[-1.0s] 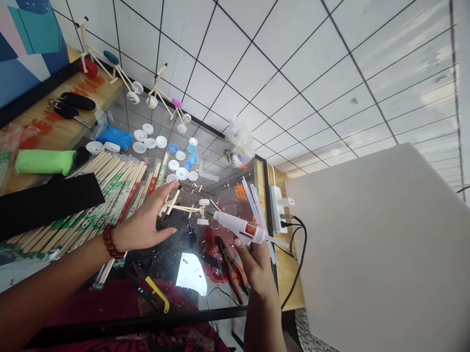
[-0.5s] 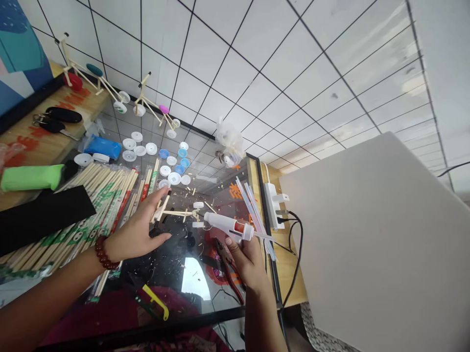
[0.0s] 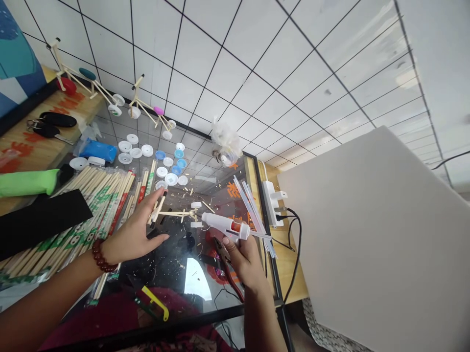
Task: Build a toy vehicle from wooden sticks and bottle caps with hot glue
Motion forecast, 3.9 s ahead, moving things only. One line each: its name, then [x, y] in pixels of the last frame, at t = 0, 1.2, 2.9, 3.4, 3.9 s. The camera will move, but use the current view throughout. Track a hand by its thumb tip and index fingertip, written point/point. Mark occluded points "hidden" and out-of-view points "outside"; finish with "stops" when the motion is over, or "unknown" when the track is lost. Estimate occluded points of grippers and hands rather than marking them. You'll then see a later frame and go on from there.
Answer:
white hot glue gun: [228, 226] [230, 226] [253, 235] [255, 232] [255, 232]
right hand: [223, 235]/[216, 223] [228, 238]/[222, 228] [230, 237]/[231, 227] [216, 244]/[223, 233] [180, 284]/[178, 275]

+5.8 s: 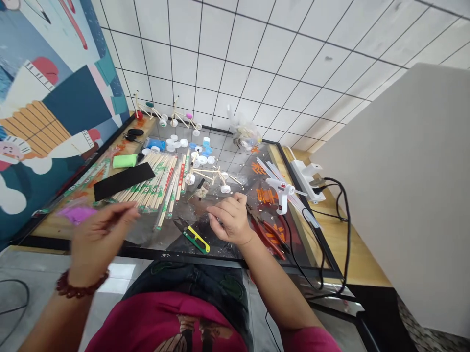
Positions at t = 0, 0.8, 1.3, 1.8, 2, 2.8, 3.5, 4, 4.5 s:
bag of pink clay: [77, 213] [131, 259] [179, 278] [188, 291] [187, 290] [191, 301] [194, 288] [200, 285] [198, 288]
left hand: [137, 215]/[135, 204] [109, 261]/[124, 246] [174, 268]/[181, 257] [189, 305]/[178, 320] [187, 301]/[178, 319] [186, 302]/[183, 323] [189, 297]/[183, 313] [190, 292]/[186, 304] [183, 288]/[177, 298]
right hand: [211, 213]/[206, 213] [170, 296]/[170, 252] [189, 296]/[185, 301] [181, 317]/[186, 330] [178, 316]/[182, 325] [192, 308]/[194, 324] [192, 310]/[190, 323] [204, 299]/[202, 307] [190, 320]/[207, 273]

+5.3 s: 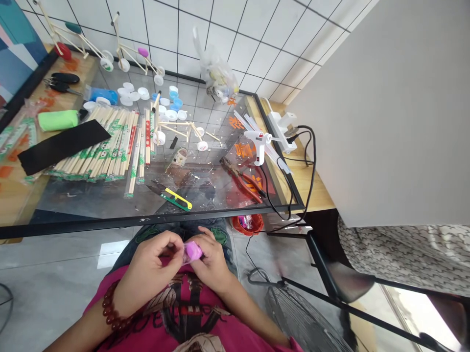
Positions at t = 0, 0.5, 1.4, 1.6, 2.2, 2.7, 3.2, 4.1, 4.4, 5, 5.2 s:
bag of pink clay: [192, 252] [191, 253] [195, 255] [189, 253] [189, 251] [195, 247] [197, 244] [201, 250] [203, 260] [222, 237] [222, 233]
small piece of pink clay: hidden hidden hidden hidden hidden hidden [180, 236] [180, 240] [181, 247] [173, 236] [177, 226]
left hand: [179, 249]/[181, 255] [180, 251]/[187, 257] [185, 250]/[195, 241] [184, 248]/[187, 245] [188, 250]/[192, 242] [187, 242]/[197, 245] [187, 239]/[191, 239] [192, 241]/[189, 244] [193, 247]/[189, 248] [183, 230]/[181, 224] [175, 215]/[184, 210]
right hand: [186, 254]/[184, 251] [188, 257]/[183, 254] [190, 254]/[198, 263] [182, 265]/[182, 243] [192, 253]/[192, 258] [197, 247]/[190, 247] [194, 244]/[190, 245] [195, 246]/[190, 244] [197, 259]/[191, 254] [212, 242]/[216, 229] [214, 236]/[217, 225]

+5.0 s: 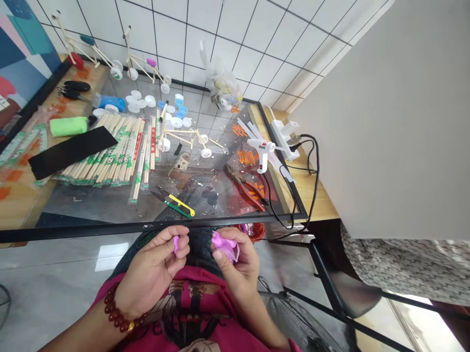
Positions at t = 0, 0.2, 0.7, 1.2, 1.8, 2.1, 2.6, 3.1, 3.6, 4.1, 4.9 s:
bag of pink clay: [225, 246] [225, 242] [219, 241] [210, 242] [198, 254] [198, 258] [199, 259] [199, 260] [206, 242] [192, 241] [192, 242]
small piece of pink clay: [176, 243] [181, 233] [177, 227] [176, 232] [175, 241] [175, 246] [174, 254] [169, 254] [168, 245] [162, 244] [172, 250]
left hand: [186, 238]/[184, 232] [179, 222]/[188, 217] [186, 229]/[185, 221] [188, 231]/[191, 229] [185, 245]/[200, 237] [184, 247]/[200, 247] [187, 250]/[198, 245] [182, 248]/[192, 255] [175, 238]/[166, 245] [181, 234]/[185, 236] [190, 247]/[193, 248]
right hand: [215, 251]/[219, 238] [217, 245]/[220, 233] [210, 246]/[214, 232] [205, 249]/[210, 229] [199, 254]/[190, 243] [195, 255]/[189, 248] [197, 254]/[190, 250] [193, 257]/[191, 258] [203, 251]/[203, 233] [200, 257]/[202, 234] [198, 251]/[196, 258]

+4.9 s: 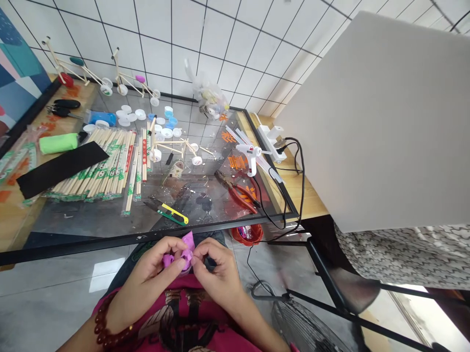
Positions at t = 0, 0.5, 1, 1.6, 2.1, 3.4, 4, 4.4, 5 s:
bag of pink clay: [187, 250] [181, 257] [183, 273] [187, 262] [181, 272] [179, 270] [179, 263] [174, 260] [183, 263]
small piece of pink clay: [167, 260] hidden hidden hidden hidden [153, 270] [148, 267] [145, 264] [158, 254]
left hand: [185, 255]/[188, 256] [169, 262]/[171, 261] [178, 266]/[166, 286] [179, 268]/[181, 274] [173, 274]/[169, 280] [181, 258]/[183, 271] [174, 259]/[185, 263] [170, 258]/[175, 260] [180, 251]/[180, 261]
right hand: [193, 259]/[191, 266] [179, 284]/[180, 292] [179, 288]/[176, 259] [182, 266]/[185, 261] [177, 275]/[184, 272] [183, 266]/[182, 267] [183, 266]/[180, 269] [176, 266]/[179, 266] [193, 248]/[194, 261]

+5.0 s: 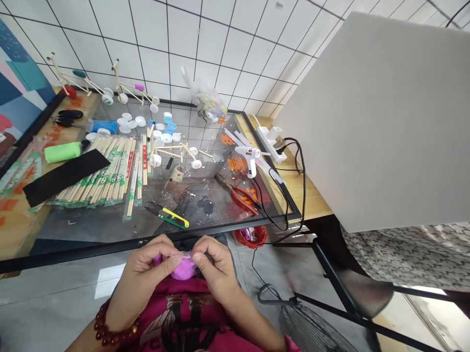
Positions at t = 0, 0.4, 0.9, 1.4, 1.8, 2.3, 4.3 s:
small piece of pink clay: [158, 259] [161, 266] [161, 262] [161, 258] [159, 262] [154, 269] hidden
left hand: [180, 256]/[180, 266] [187, 260]/[189, 266] [179, 247]/[179, 261] [181, 252]/[178, 263] [184, 257]/[186, 259] [182, 262]/[183, 270] unknown
right hand: [193, 253]/[194, 265] [193, 257]/[193, 266] [195, 247]/[197, 257] [194, 249]/[195, 260] [190, 248]/[191, 256] [188, 260]/[191, 268] [200, 265]/[199, 252]

